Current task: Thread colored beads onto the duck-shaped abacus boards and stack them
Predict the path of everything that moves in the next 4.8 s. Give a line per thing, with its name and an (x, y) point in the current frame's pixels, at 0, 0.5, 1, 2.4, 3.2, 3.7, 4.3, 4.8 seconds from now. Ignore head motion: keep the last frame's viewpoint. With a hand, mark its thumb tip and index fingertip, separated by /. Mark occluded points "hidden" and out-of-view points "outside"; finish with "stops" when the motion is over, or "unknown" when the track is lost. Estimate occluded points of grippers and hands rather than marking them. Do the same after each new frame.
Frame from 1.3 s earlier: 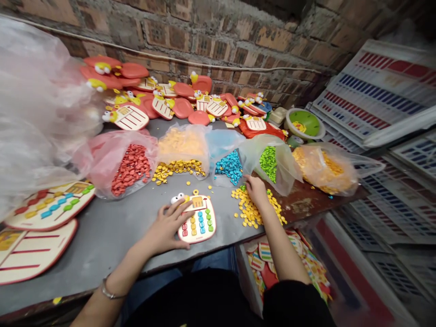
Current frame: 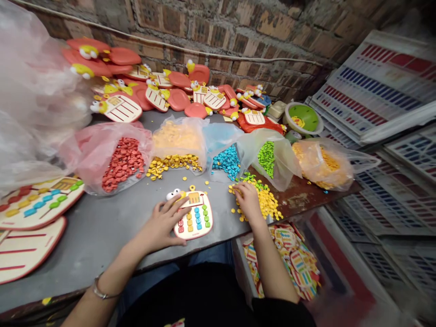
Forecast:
duck-shaped abacus board: (193, 218) (193, 217) (193, 217) (203, 226) hidden hidden hidden hidden
duck-shaped abacus board: (121, 108) (121, 108) (121, 108) (121, 108) (121, 108) (116, 106) (154, 117) (189, 212)
left hand: (187, 242)/(191, 208) (187, 244)/(192, 210) (187, 244)/(192, 210) (183, 242)/(186, 205) (176, 223)/(181, 206) (175, 218)/(174, 202) (161, 203)/(162, 190) (159, 203)/(159, 194)
right hand: (236, 190)/(232, 190) (208, 183)/(204, 188) (203, 189)/(201, 192) (219, 208)/(222, 210) unknown

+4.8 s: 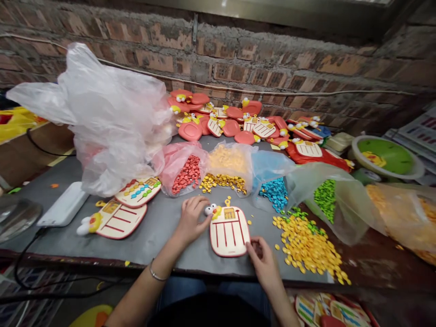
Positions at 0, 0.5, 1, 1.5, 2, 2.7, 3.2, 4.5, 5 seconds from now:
red bead: hidden hidden (236, 200) (238, 211) (228, 219) (219, 239) stops
red bead: hidden hidden hidden hidden hidden hidden (232, 199) (219, 234) (219, 234)
left hand: (211, 215)/(211, 207) (219, 249)/(218, 213) (220, 250)/(221, 210) stops
right hand: (247, 241)/(249, 242) (193, 187)/(190, 187) (237, 201)/(233, 200) (238, 213)/(237, 219) (229, 221)/(227, 221) (186, 187)/(182, 185) (233, 201)/(229, 201) (200, 190)/(198, 191) (209, 190)/(206, 191)

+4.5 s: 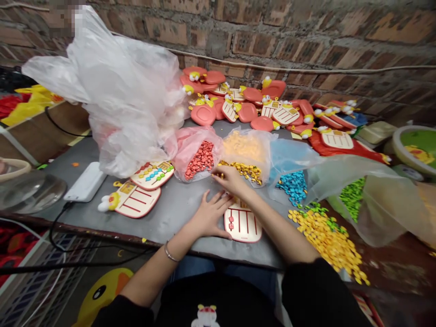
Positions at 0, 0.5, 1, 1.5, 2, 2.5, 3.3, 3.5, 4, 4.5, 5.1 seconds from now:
red bead: (213, 174) (221, 177) (253, 203) (232, 217) stops
red bead: hidden hidden hidden hidden hidden (256, 200) (233, 213) stops
yellow bead: hidden hidden hidden hidden hidden hidden hidden hidden (246, 188) (255, 210) (246, 210)
left hand: (233, 240)/(235, 199) (233, 238)/(235, 199) (234, 238)/(236, 199) (234, 239)/(236, 199) (233, 241)/(234, 201) (235, 238)/(238, 199) (235, 240)/(238, 200) (235, 240)/(238, 202) (232, 238)/(241, 211) (233, 238)/(239, 207) (230, 238)/(239, 206)
right hand: (213, 177)/(211, 178) (223, 178)/(220, 179) (254, 204)/(253, 207) (232, 215)/(232, 213) (195, 171)/(191, 171) (255, 198)/(251, 199) (237, 209)/(234, 205) (233, 184)/(231, 182) (248, 190)/(246, 191) (257, 212)/(253, 212) (246, 211)/(246, 207)

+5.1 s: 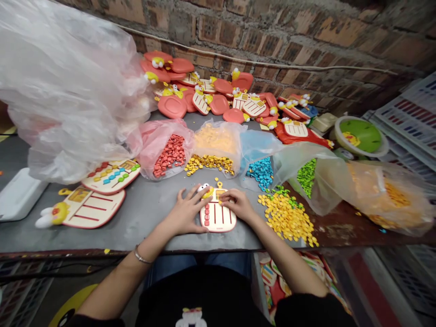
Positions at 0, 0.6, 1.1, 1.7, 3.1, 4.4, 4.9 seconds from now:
yellow bead: (219, 201) (218, 212) (217, 223) stops
yellow bead: hidden hidden hidden (229, 196) (217, 218) stops
yellow bead: hidden hidden hidden hidden (229, 192) (217, 213) (217, 213)
left hand: (206, 230)/(213, 198) (208, 230)/(212, 199) (207, 230)/(213, 202) (211, 232)/(213, 196) (211, 233)/(213, 197) (210, 233)/(218, 208) (212, 233)/(215, 200)
right hand: (219, 202)/(219, 198) (215, 209)/(212, 208) (225, 170)/(222, 172) (230, 198)/(228, 202) (228, 193)/(227, 197) (221, 169)/(215, 168) (232, 198)/(228, 199)

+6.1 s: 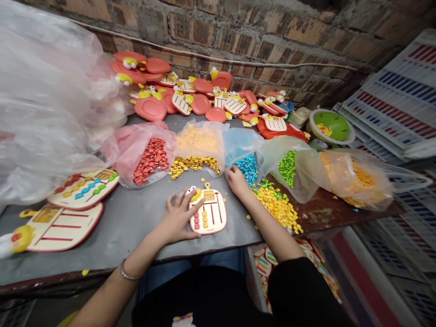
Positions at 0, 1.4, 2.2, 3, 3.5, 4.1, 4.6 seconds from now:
blue bead: hidden hidden (225, 190) (217, 203) (215, 203) hidden hidden
left hand: (199, 234)/(204, 200) (198, 234)/(205, 206) (208, 235)/(211, 198) stops
right hand: (230, 175)/(225, 175) (211, 220)/(212, 219) (227, 190)/(223, 190) (219, 203)/(215, 202) (213, 203)/(213, 202) (209, 204)/(206, 202) (208, 205)/(207, 206)

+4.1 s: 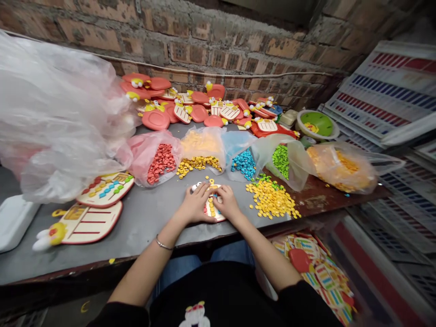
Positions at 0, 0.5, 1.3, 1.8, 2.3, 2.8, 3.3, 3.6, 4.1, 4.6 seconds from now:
blue bead: hidden hidden hidden hidden hidden (235, 177) (221, 187) (220, 194) (220, 206) (220, 206)
right hand: (215, 197)/(212, 195) (215, 198)/(213, 198) (216, 202)/(209, 198) (213, 207)/(213, 207) (246, 172)/(242, 171) (238, 178)/(235, 178) (221, 189)/(220, 193) (221, 195)/(217, 192) (224, 200)/(223, 201) (244, 173)/(240, 175)

